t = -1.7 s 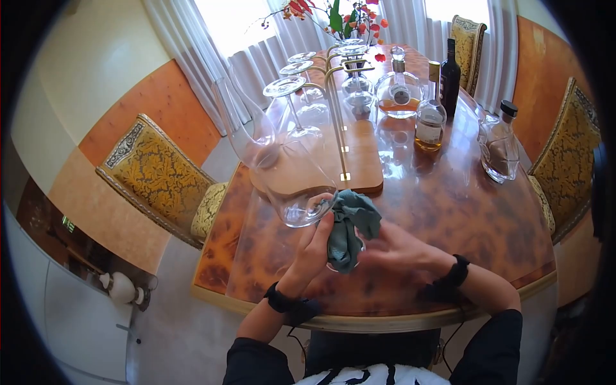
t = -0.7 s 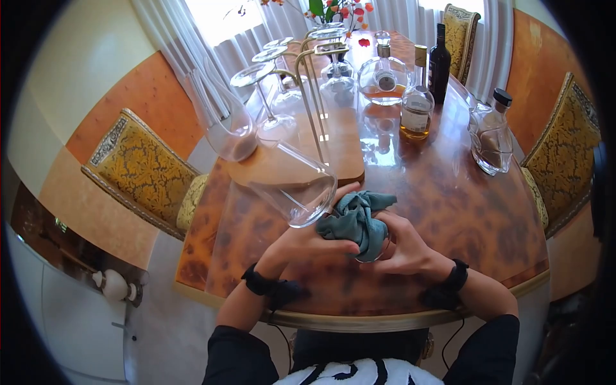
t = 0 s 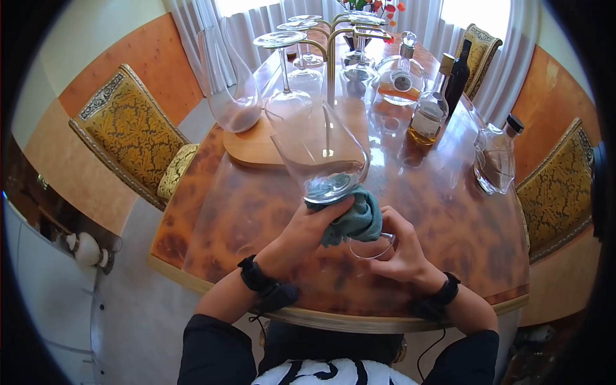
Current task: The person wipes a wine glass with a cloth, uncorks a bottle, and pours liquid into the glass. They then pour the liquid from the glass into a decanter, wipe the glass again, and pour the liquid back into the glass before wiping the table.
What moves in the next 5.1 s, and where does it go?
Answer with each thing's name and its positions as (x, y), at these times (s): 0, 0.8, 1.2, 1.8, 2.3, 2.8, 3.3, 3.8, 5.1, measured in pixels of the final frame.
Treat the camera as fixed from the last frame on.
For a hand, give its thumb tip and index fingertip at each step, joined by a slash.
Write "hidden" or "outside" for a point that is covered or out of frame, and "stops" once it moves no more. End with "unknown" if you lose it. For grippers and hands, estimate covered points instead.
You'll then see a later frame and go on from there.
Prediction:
clear wine glass: (327, 166) (322, 169) (320, 161) (322, 174) (321, 169) (320, 162) (324, 165) (305, 183) (456, 179)
teal cloth: (354, 218) (347, 223) (339, 203) (366, 216) (369, 188) (359, 194) (355, 209) (361, 235) (367, 209)
left hand: (349, 203)/(356, 189) (347, 213)/(347, 170) (335, 198)/(327, 145) (355, 203)/(351, 178) (347, 202)/(353, 173) (323, 200)/(343, 157) (321, 202)/(347, 159) (332, 211)/(357, 182) (347, 216)/(360, 182)
right hand: (361, 259)/(367, 229) (357, 271)/(355, 236) (360, 259)/(365, 231) (361, 259)/(365, 219) (360, 258)/(367, 226) (360, 257)/(366, 228) (353, 258)/(355, 224) (348, 268)/(351, 227) (477, 202)/(454, 148)

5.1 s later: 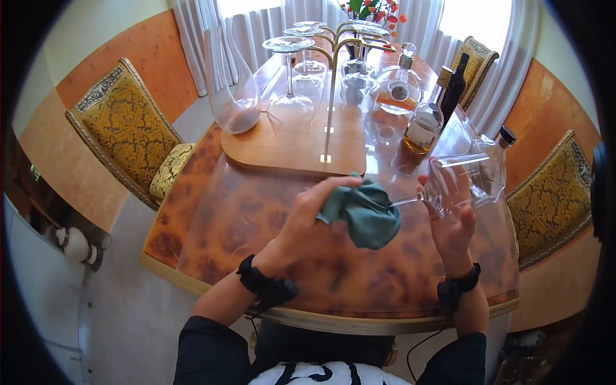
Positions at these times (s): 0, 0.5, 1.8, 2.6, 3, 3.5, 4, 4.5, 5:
clear wine glass: (450, 187) (460, 177) (458, 188) (453, 188) (448, 203) (413, 201) (448, 201) (473, 200) (529, 253)
teal cloth: (366, 213) (343, 200) (346, 216) (357, 235) (358, 232) (339, 241) (358, 235) (343, 230) (407, 205)
left hand: (347, 219)/(361, 187) (269, 155)/(305, 154) (305, 183)/(344, 176) (351, 204)/(338, 154) (345, 199)/(357, 188) (312, 189)/(310, 212) (355, 215)/(359, 181) (342, 189)/(347, 201) (417, 206)/(422, 180)
right hand: (471, 208)/(449, 158) (481, 180)/(455, 158) (470, 211)/(463, 164) (472, 205)/(450, 166) (455, 238)/(452, 166) (429, 228)/(411, 180) (454, 233)/(454, 168) (477, 234)/(481, 161) (529, 286)/(540, 229)

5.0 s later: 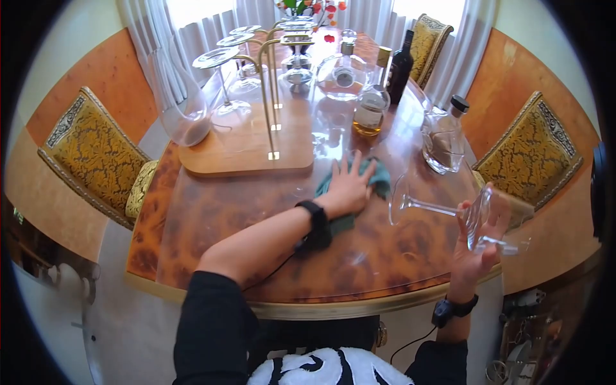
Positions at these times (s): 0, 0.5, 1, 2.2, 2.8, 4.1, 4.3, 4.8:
clear wine glass: (489, 219) (503, 245) (496, 234) (328, 170) stops
teal cloth: (361, 188) (366, 180) (312, 219) (196, 195) (198, 215) (195, 124) (205, 133) (232, 167)
left hand: (371, 187)/(372, 161) (387, 162)/(384, 145) (312, 240)/(321, 214) (155, 164)/(175, 144) (125, 170)/(148, 147) (199, 230)/(206, 214) (193, 239)/(203, 226) (268, 258)/(264, 209)
right hand: (492, 255)/(500, 193) (506, 271)/(513, 222) (496, 259)/(509, 207) (328, 201)/(367, 123) (253, 205)/(246, 189) (179, 35)/(181, 30) outside (186, 53)/(179, 39)

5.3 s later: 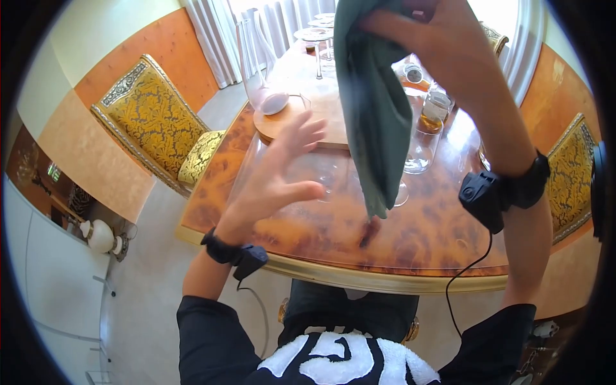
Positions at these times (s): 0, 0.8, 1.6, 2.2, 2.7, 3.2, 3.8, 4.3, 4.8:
teal cloth: (375, 106) (319, 142) (352, 163) (383, 158) (422, 151) (429, 88) (430, 66) (435, 54) (439, 85)
left hand: (329, 182)/(316, 116) (304, 108)/(324, 89) (310, 115)/(338, 100) (336, 132)/(364, 136) (366, 157)/(398, 144) (383, 70)/(383, 59) (384, 37)/(396, 40) (395, 60)/(398, 27) (408, 65)/(405, 52)
right hand: (361, 25)/(349, 12) (364, 214)/(373, 158) (353, 204)/(348, 186) (424, 187)/(404, 179) (468, 162)/(451, 154) (478, 111)/(460, 101) (467, 85)/(462, 72) (485, 70)/(473, 64) (477, 110)/(457, 99)

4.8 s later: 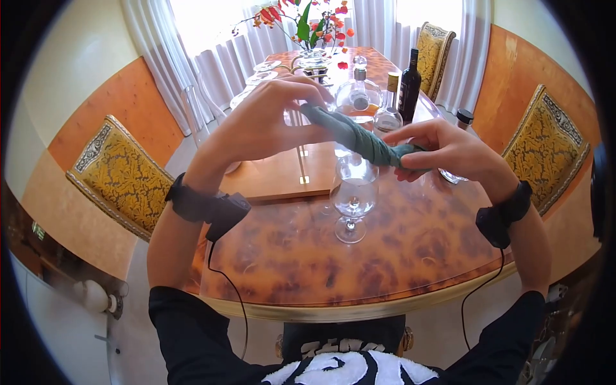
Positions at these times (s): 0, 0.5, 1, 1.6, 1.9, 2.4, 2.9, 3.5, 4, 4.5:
teal cloth: (361, 141) (360, 121) (344, 117) (368, 92) (376, 104) (392, 110) (379, 171) (408, 216) (380, 187) (387, 127)
left hand: (326, 131)/(322, 116) (334, 114)/(337, 117) (284, 81)/(331, 121) (319, 101)/(349, 71) (331, 119)/(342, 91) (348, 102)/(376, 89) (367, 163)/(406, 172) (395, 210)/(447, 218) (361, 193)/(410, 187) (350, 142)/(349, 111)
right hand: (403, 155)/(386, 144) (398, 131)/(400, 125) (378, 134)/(387, 127) (407, 112)/(407, 120) (421, 109)/(419, 111) (432, 135)/(419, 145) (427, 174)/(405, 168) (415, 280)/(393, 269) (397, 229)/(384, 242) (417, 152)/(422, 173)

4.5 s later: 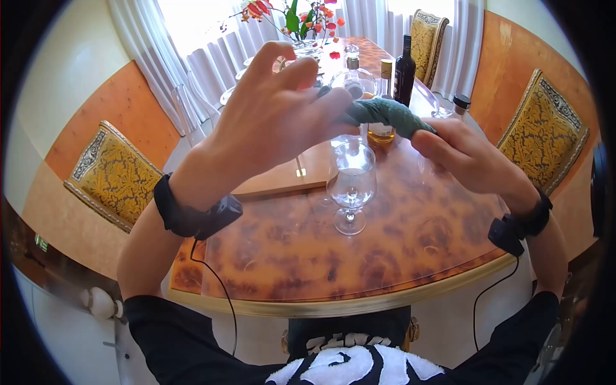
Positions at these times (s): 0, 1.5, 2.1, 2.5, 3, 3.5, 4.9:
teal cloth: (380, 113) (357, 128) (345, 83) (370, 89) (398, 144) (372, 134) (353, 140)
left hand: (342, 131)/(339, 98) (358, 125)/(332, 145) (282, 17)/(303, 76) (325, 80)/(372, 75) (360, 122)/(414, 114) (344, 143)/(330, 121) (358, 135)/(327, 158)
right hand: (413, 137)/(419, 159) (386, 134)/(383, 124) (379, 94)/(361, 132) (397, 96)/(383, 134) (403, 137)/(380, 152) (393, 136)/(397, 150) (379, 141)/(386, 142)

